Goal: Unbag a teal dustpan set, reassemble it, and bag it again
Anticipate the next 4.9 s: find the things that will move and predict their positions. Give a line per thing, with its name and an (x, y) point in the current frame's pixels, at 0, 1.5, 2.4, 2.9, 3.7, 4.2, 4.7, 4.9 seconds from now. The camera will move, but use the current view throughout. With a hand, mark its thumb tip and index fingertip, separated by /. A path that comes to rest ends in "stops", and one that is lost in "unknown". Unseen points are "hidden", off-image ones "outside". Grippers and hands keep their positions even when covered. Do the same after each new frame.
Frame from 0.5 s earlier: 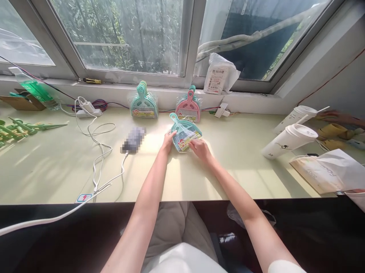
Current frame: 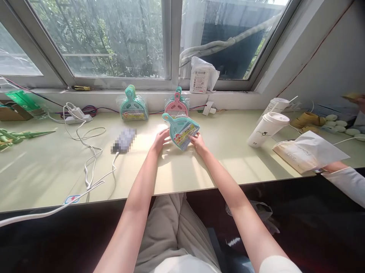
teal dustpan: (182, 130) (181, 130) (185, 139) (176, 141) (170, 147) (195, 148) stops
small teal hand brush: (181, 129) (180, 129) (183, 139) (201, 136) (200, 148) (193, 150) stops
colorful paper label card: (185, 135) (188, 134) (223, 135) stops
clear plastic bag: (183, 132) (135, 132) stops
left hand: (170, 131)/(171, 129) (180, 132)/(176, 127) (181, 131)/(183, 130) (171, 131)/(173, 132) (163, 137)/(161, 140) (181, 141)/(183, 144) (179, 143)/(185, 138) (178, 142)/(183, 137)
right hand: (187, 135)/(192, 133) (193, 131)/(191, 130) (187, 132)/(187, 133) (203, 126)/(200, 132) (199, 141)/(201, 140) (188, 140)/(190, 140) (188, 145)/(190, 144) (187, 143)/(188, 143)

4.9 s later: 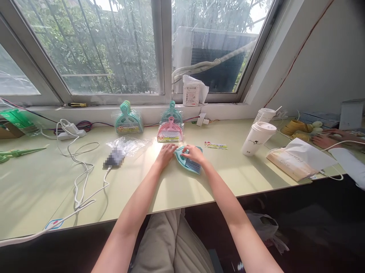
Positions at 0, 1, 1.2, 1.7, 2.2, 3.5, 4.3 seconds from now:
teal dustpan: (189, 159) (188, 152) (184, 152) (174, 144) (172, 143) (180, 142) (175, 145)
small teal hand brush: (188, 161) (185, 151) (184, 152) (173, 143) (171, 141) (178, 142) (174, 145)
colorful paper label card: (216, 146) (216, 146) (216, 146) (207, 146) (178, 146) (184, 144) (179, 146)
clear plastic bag: (128, 146) (128, 146) (128, 146) (128, 146) (128, 146) (133, 149) (152, 134)
left hand: (173, 154)/(178, 149) (179, 146)/(178, 139) (180, 150)/(178, 144) (170, 145)/(168, 141) (173, 146)/(171, 140) (150, 148)/(149, 145) (160, 143)/(165, 138)
right hand: (182, 155)/(183, 154) (184, 144)/(185, 144) (193, 141)/(192, 140) (206, 146)/(205, 144) (176, 150)/(175, 142) (185, 145)/(188, 142) (180, 147)/(183, 142)

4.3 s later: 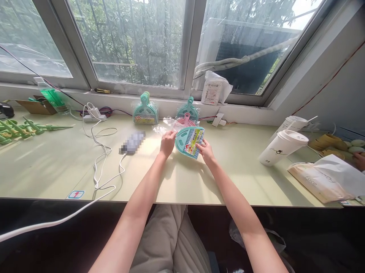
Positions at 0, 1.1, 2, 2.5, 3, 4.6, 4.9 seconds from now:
teal dustpan: (189, 141) (198, 133) (198, 133) (193, 134) (194, 133) (199, 127) (199, 128)
small teal hand brush: (188, 140) (197, 131) (197, 131) (193, 132) (193, 130) (198, 127) (199, 127)
colorful paper label card: (196, 143) (203, 136) (203, 136) (198, 137) (199, 136) (204, 135) (204, 135)
clear plastic bag: (170, 127) (183, 127) (190, 125) (186, 128) (187, 126) (197, 125) (199, 126)
left hand: (175, 137)/(180, 133) (189, 136)/(190, 135) (189, 133)/(184, 128) (189, 140)/(192, 139) (191, 141)/(196, 135) (195, 135)/(188, 127) (197, 137)/(196, 132)
right hand: (195, 143)/(198, 140) (202, 139)/(203, 138) (198, 139)/(203, 138) (194, 142)/(197, 139) (196, 141)/(199, 139) (202, 138)/(203, 136) (203, 137)/(204, 136)

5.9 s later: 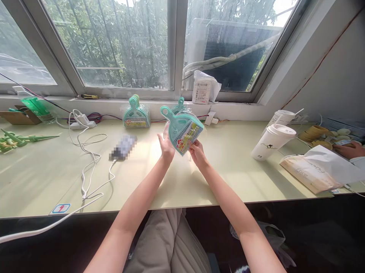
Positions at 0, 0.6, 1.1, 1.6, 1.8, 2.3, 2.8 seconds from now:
teal dustpan: (184, 131) (188, 128) (186, 130) (179, 133) (180, 137) (184, 138) (193, 131)
small teal hand brush: (183, 130) (187, 127) (186, 128) (178, 131) (180, 135) (183, 136) (193, 130)
colorful paper label card: (188, 137) (191, 136) (188, 137) (180, 140) (182, 143) (185, 144) (191, 139)
clear plastic bag: (184, 131) (188, 129) (186, 131) (179, 137) (180, 140) (184, 141) (193, 133)
left hand: (165, 129)/(177, 127) (185, 138)/(182, 132) (182, 139)/(178, 132) (172, 138)/(172, 136) (175, 142)/(176, 139) (178, 145)/(180, 140) (184, 149)/(182, 133)
right hand: (188, 141)/(188, 138) (190, 140)/(191, 136) (188, 140)/(188, 140) (195, 141)/(192, 138) (195, 140)/(194, 142) (196, 140)/(199, 141) (199, 142)/(201, 139)

